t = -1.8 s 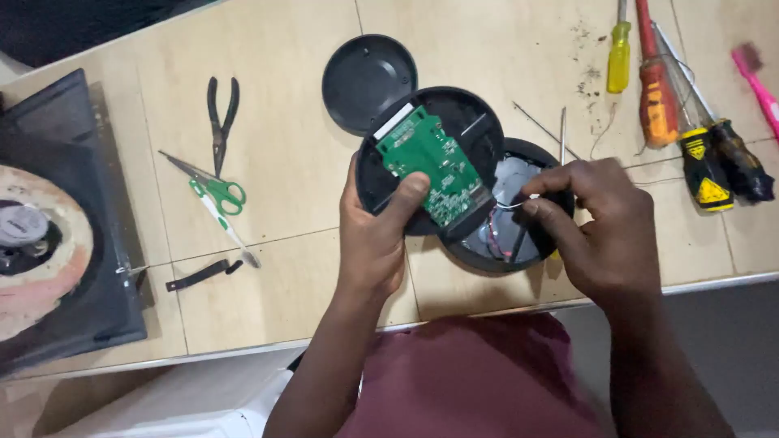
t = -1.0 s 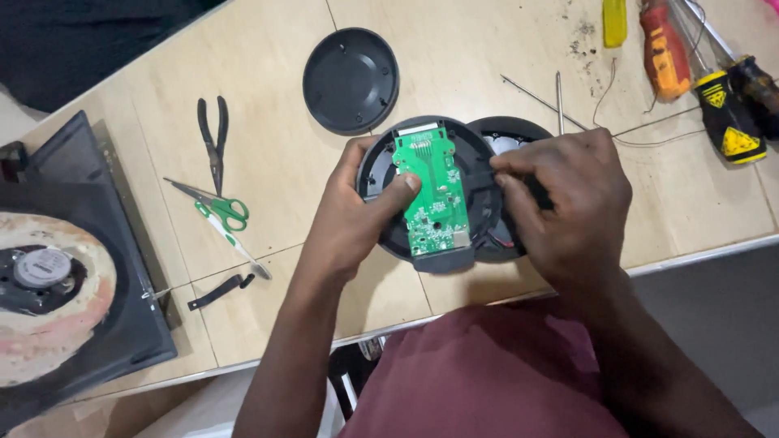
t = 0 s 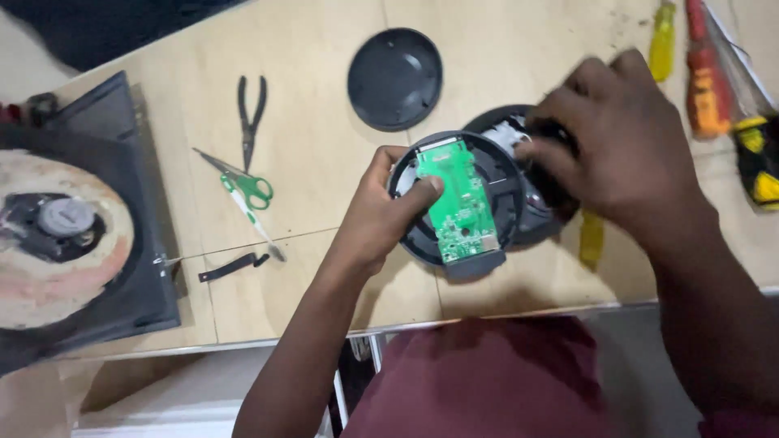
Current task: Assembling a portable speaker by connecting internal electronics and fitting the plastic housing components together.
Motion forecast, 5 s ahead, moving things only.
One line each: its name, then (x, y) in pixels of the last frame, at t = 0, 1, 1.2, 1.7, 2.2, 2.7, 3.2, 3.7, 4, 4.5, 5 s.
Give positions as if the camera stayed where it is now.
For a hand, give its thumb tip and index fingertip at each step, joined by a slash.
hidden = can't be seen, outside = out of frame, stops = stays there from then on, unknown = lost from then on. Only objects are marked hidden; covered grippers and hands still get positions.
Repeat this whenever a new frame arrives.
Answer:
round black cover with green circuit board: (458, 202) (508, 127) (491, 142) (459, 151) (469, 151) (441, 180) (419, 220) (431, 198) (457, 192) (464, 202) (464, 208)
round black speaker body with wires: (521, 174) (562, 171) stops
left hand: (437, 179)/(421, 169) (487, 158)/(475, 95) (474, 175)/(426, 131) (462, 185)/(417, 184) (466, 182)/(456, 168) (442, 200)/(429, 188) (412, 202)/(385, 155) (435, 115)/(454, 137) (447, 118)/(462, 133) (438, 132)/(458, 139) (435, 140)/(457, 143)
right hand: (513, 152)/(537, 118) (536, 156)/(534, 155) (536, 156)/(539, 158) (557, 164)/(537, 176) (516, 158)/(520, 174) (492, 174)/(498, 182) (492, 179)/(457, 136) (509, 153)/(505, 153) (499, 141)/(506, 145) (477, 161)/(484, 163) (478, 166)/(475, 178)

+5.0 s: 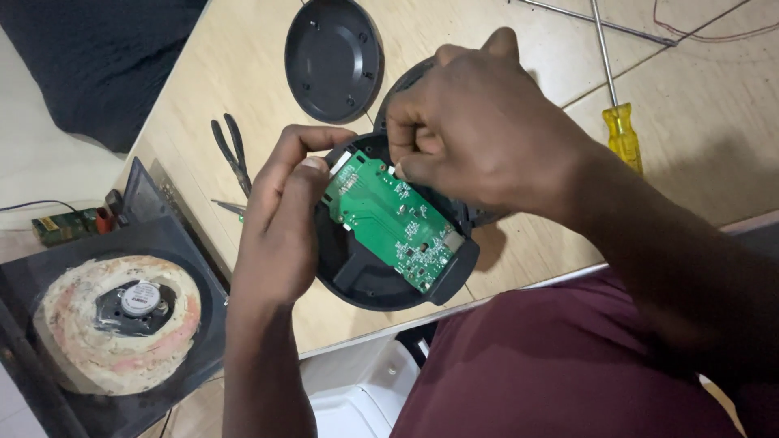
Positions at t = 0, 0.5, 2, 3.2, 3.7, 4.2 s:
round black cover with green circuit board: (389, 223) (391, 221) (397, 234) (405, 233) stops
left hand: (316, 167)/(357, 148) (318, 170)/(355, 150) (324, 173)/(359, 158) (336, 170)/(370, 161) (336, 171)/(367, 157) (331, 175)/(362, 162)
right hand: (404, 156)/(406, 172) (409, 156)/(410, 170) (407, 164)/(413, 179) (412, 169)/(423, 183) (417, 169)/(421, 183) (412, 178)/(409, 180)

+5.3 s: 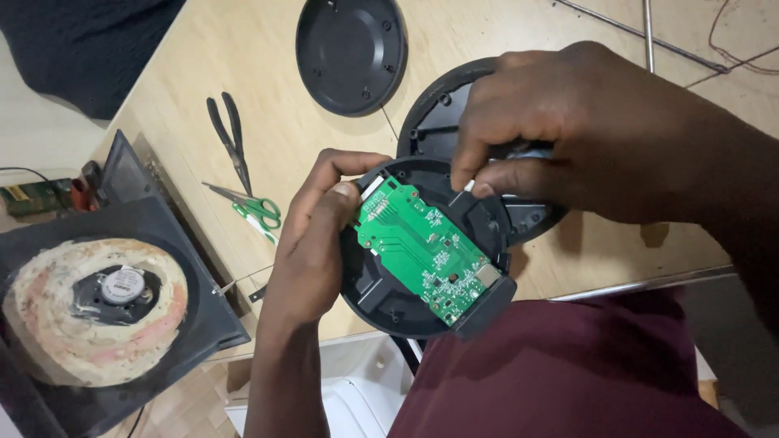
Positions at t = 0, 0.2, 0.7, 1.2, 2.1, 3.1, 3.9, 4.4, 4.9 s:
round black cover with green circuit board: (422, 247) (420, 249) (418, 260) (409, 260) (406, 251) (406, 243) (410, 244) stops
left hand: (350, 187)/(389, 171) (347, 187)/(388, 173) (361, 195)/(395, 183) (364, 185)/(403, 178) (370, 163)/(420, 167) (373, 162)/(412, 161) (379, 157)/(421, 160) (384, 158)/(426, 162) (388, 157)/(428, 158)
right hand: (475, 193)/(459, 187) (468, 203)/(461, 191) (444, 212)/(447, 197) (445, 222)/(448, 210) (426, 181)/(459, 224) (441, 197)/(445, 193) (442, 187)/(456, 178) (448, 209)/(465, 188) (444, 204)/(463, 187)

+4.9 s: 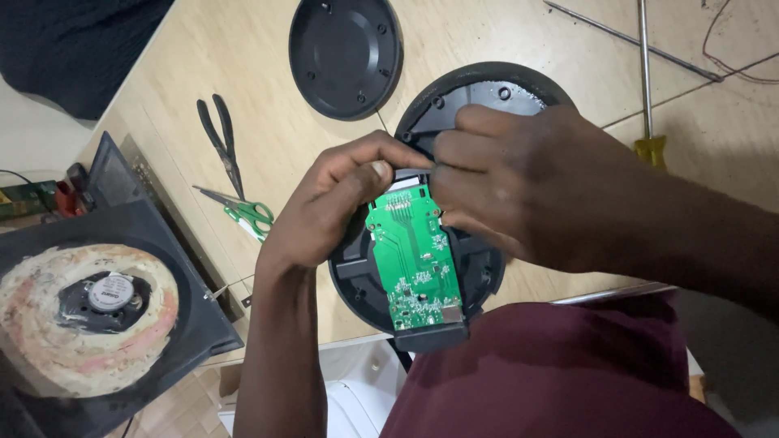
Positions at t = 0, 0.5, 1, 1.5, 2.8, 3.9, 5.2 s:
round black cover with green circuit board: (415, 254) (415, 254) (406, 225) (372, 240) (415, 188) (426, 181) (443, 188)
left hand: (389, 168)/(429, 169) (355, 148)/(411, 156) (416, 321)/(313, 229) (266, 314)/(296, 149) (415, 242)/(361, 156) (406, 232)/(390, 142) (415, 233)/(415, 145)
right hand: (445, 214)/(463, 198) (495, 143)/(510, 110) (487, 188)/(492, 146) (448, 308)/(442, 211) (524, 156)/(515, 136) (506, 141)/(503, 139) (527, 157)/(531, 160)

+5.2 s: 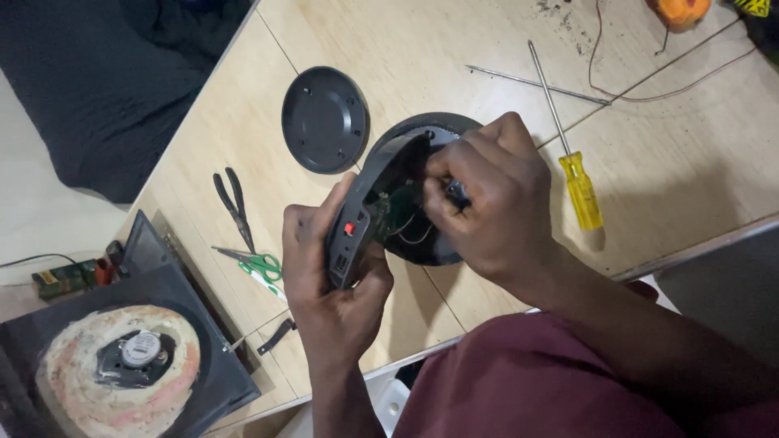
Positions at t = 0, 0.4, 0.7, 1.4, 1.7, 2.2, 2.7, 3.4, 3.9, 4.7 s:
round black cover with green circuit board: (375, 207) (378, 204) (382, 204) (381, 206) (367, 202) (362, 198) (358, 198) (358, 194) (375, 207) (380, 215)
left hand: (364, 245)/(344, 177) (368, 245)/(348, 176) (370, 250)/(353, 176) (373, 243)/(356, 178) (358, 235)/(329, 167) (352, 229)/(329, 164) (349, 227)/(321, 163) (336, 246)/(314, 201) (327, 245)/(323, 215) (345, 248)/(329, 238)
right hand: (437, 177)/(438, 179) (437, 167)/(436, 173) (439, 170)/(439, 171) (446, 175)/(447, 189) (461, 171)/(450, 141) (412, 176)/(407, 169) (412, 187)/(399, 168) (406, 239)/(407, 250) (431, 265)/(435, 251) (433, 246)/(428, 252)

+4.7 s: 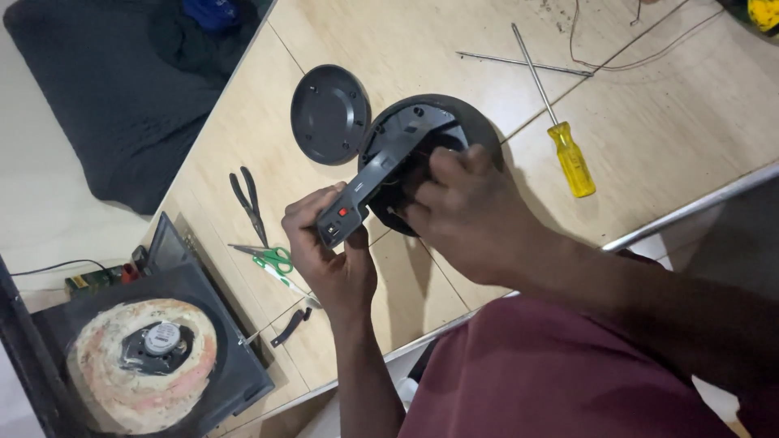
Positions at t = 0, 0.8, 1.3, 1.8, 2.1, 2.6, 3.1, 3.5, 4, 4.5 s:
round black cover with green circuit board: (380, 176) (394, 179) (376, 164) (377, 158) (375, 157) (374, 159) (373, 159) (380, 160) stops
left hand: (349, 209)/(333, 197) (360, 219)/(360, 209) (364, 215)/(375, 197) (365, 229)/(376, 198) (362, 214)/(371, 199) (359, 225)/(366, 200) (356, 219)/(363, 197) (360, 216)/(368, 193) (367, 230)/(373, 193) (378, 248)/(375, 197)
right hand: (433, 210)/(428, 217) (443, 173)/(437, 171) (426, 148)/(416, 151) (441, 132)/(417, 141) (436, 155)/(412, 153) (433, 156)/(420, 142) (436, 148)/(420, 150) (454, 145)/(429, 156) (455, 137)/(433, 151) (454, 131)/(430, 150)

